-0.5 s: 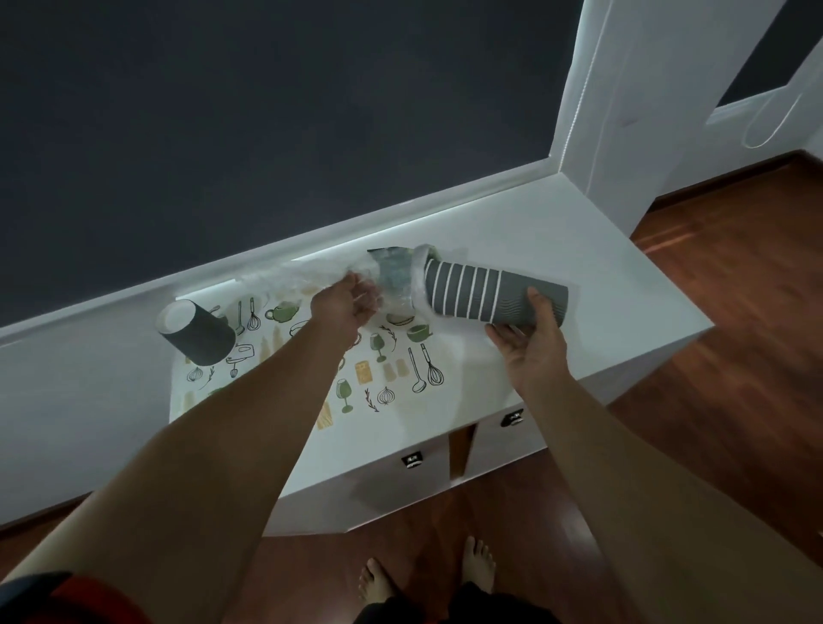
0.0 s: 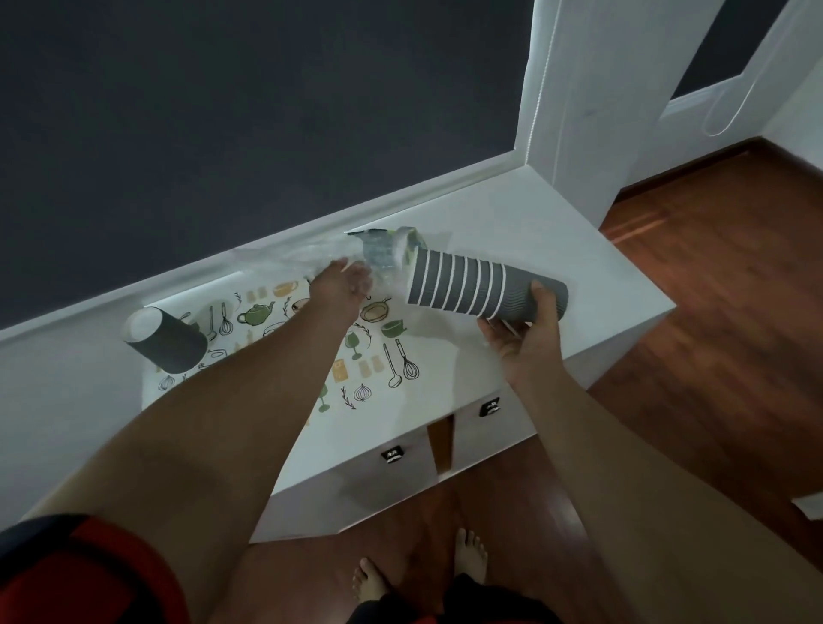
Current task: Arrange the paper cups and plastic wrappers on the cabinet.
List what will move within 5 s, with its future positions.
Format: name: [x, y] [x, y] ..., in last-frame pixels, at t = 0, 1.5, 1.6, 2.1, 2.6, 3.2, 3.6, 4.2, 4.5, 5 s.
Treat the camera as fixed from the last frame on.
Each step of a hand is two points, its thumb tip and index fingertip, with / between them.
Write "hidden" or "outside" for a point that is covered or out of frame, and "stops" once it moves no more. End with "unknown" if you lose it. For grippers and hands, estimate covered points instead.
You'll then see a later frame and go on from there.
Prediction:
stack of gray paper cups: [486, 288] [72, 251] [66, 254] [79, 268] [110, 304] [123, 314] stops
clear plastic cup wrapper: [356, 257] [329, 260] [329, 260] [329, 260] [329, 260] [329, 260] [329, 260] [358, 271] [353, 327] [339, 358]
left hand: [343, 265]/[353, 262] [88, 315]/[87, 287] [86, 313]/[87, 287] [90, 320]/[89, 294] [134, 353]/[129, 330] [148, 379]/[137, 373] [224, 340]/[239, 371] [324, 283]/[329, 283] [334, 300]/[340, 304] [320, 311]/[323, 329]
right hand: [521, 285]/[515, 294] [92, 282]/[99, 233] [88, 285]/[95, 235] [93, 291]/[93, 244] [127, 327]/[125, 281] [183, 343]/[188, 300] [315, 329]/[318, 318] [434, 239]/[435, 259] [380, 272]/[394, 301] [347, 325]/[351, 328]

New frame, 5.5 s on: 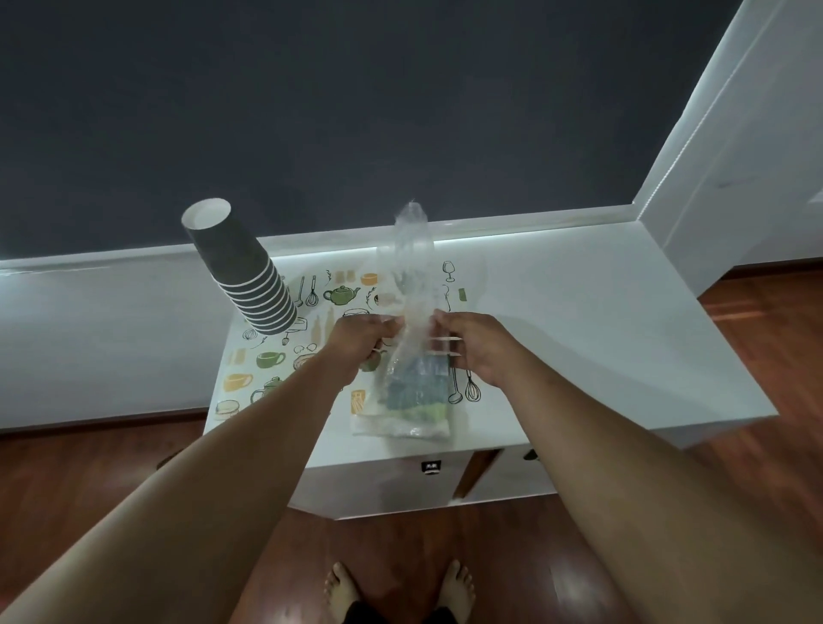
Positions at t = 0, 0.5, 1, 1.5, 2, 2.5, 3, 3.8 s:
clear plastic cup wrapper: [411, 337] [417, 354] [417, 351] [439, 360] [427, 345] [387, 348] [261, 378] [85, 408]
left hand: [401, 326]/[400, 330] [397, 317]/[396, 315] [380, 327]/[397, 309] [407, 330]/[415, 333] [417, 322]/[409, 329] [335, 326]/[356, 333] [250, 384]/[256, 366] [94, 416]/[98, 418]
right hand: [431, 318]/[429, 324] [436, 317]/[441, 324] [452, 333]/[440, 322] [474, 327]/[455, 312] [449, 340]/[447, 319] [444, 338]/[427, 330] [314, 372]/[321, 360] [149, 404]/[154, 392]

